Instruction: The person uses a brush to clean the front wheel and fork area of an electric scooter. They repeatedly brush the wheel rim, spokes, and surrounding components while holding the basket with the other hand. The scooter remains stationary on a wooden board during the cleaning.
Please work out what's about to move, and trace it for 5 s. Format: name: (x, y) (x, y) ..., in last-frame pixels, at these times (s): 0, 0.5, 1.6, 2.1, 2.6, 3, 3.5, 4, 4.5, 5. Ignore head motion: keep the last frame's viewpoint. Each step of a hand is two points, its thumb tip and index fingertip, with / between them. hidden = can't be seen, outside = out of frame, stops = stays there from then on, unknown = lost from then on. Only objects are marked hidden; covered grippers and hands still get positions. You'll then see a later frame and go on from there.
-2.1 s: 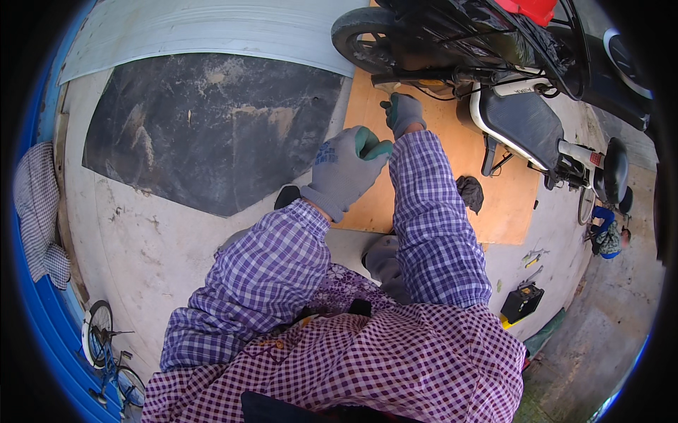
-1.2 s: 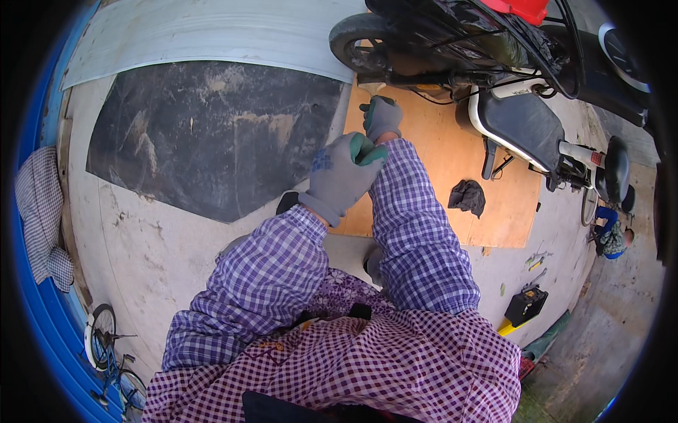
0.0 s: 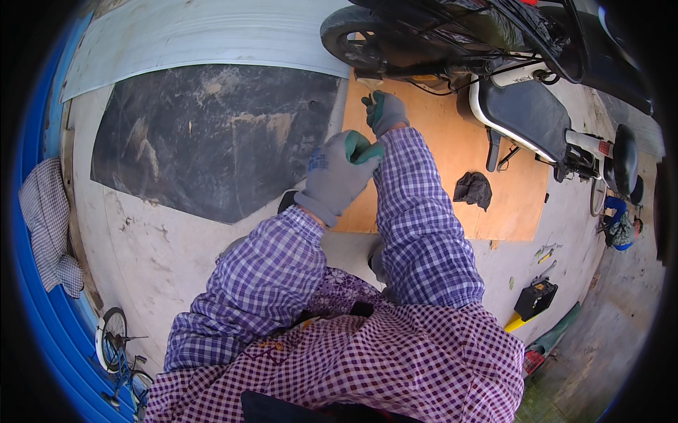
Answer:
wooden-handled paint brush: (370, 84) (369, 82) (362, 84) (375, 82) (360, 83) (366, 58) (365, 60) (359, 63) (352, 76) (375, 133)
left hand: (378, 152)/(364, 152) (379, 150)/(366, 152) (381, 156)/(366, 154) (379, 155)/(364, 154) (382, 152)/(367, 149) (374, 148)/(358, 148) (352, 149)/(336, 151) (348, 151)/(334, 153) (351, 153)/(337, 154) (307, 118)/(298, 130)
right hand: (374, 94)/(368, 95) (379, 92)/(374, 94) (376, 94)/(371, 92) (378, 94)/(374, 93) (367, 94)/(365, 93) (365, 74)/(367, 70) (364, 75)/(369, 68) (360, 75)/(364, 67) (354, 89)/(358, 84) (388, 161)/(385, 148)

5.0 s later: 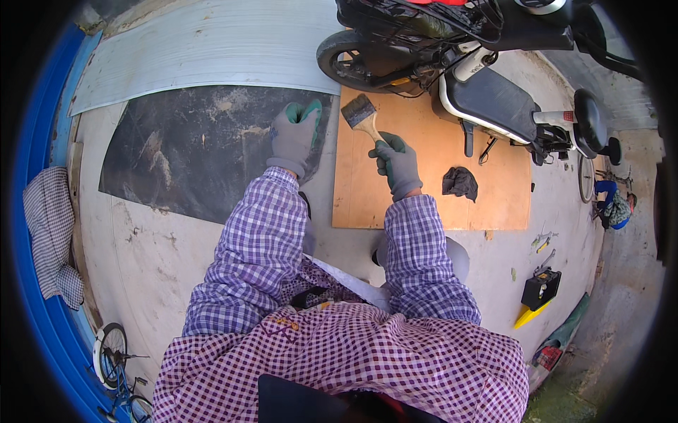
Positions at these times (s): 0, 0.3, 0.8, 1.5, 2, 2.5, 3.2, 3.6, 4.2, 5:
wooden-handled paint brush: (367, 124) (425, 155) (435, 167) (447, 163) (443, 165) (410, 95) (405, 69) (403, 56) (387, 51) (366, 45)
left hand: (316, 110)/(308, 121) (285, 126)/(280, 134) (264, 164)/(260, 172) (286, 154)/(281, 147) (309, 161)/(307, 152) (346, 169)/(343, 157) (357, 178)/(358, 163) (362, 179)/(362, 162) (362, 181)/(364, 162) (344, 170)/(334, 157)
right hand: (380, 143)/(376, 136) (438, 182)/(435, 169) (444, 186)/(440, 177) (452, 185)/(450, 175) (447, 186)/(445, 176) (416, 118)/(417, 110) (408, 62)/(416, 59) (394, 70)/(402, 64) (380, 65)/(392, 58) (361, 70)/(374, 54)

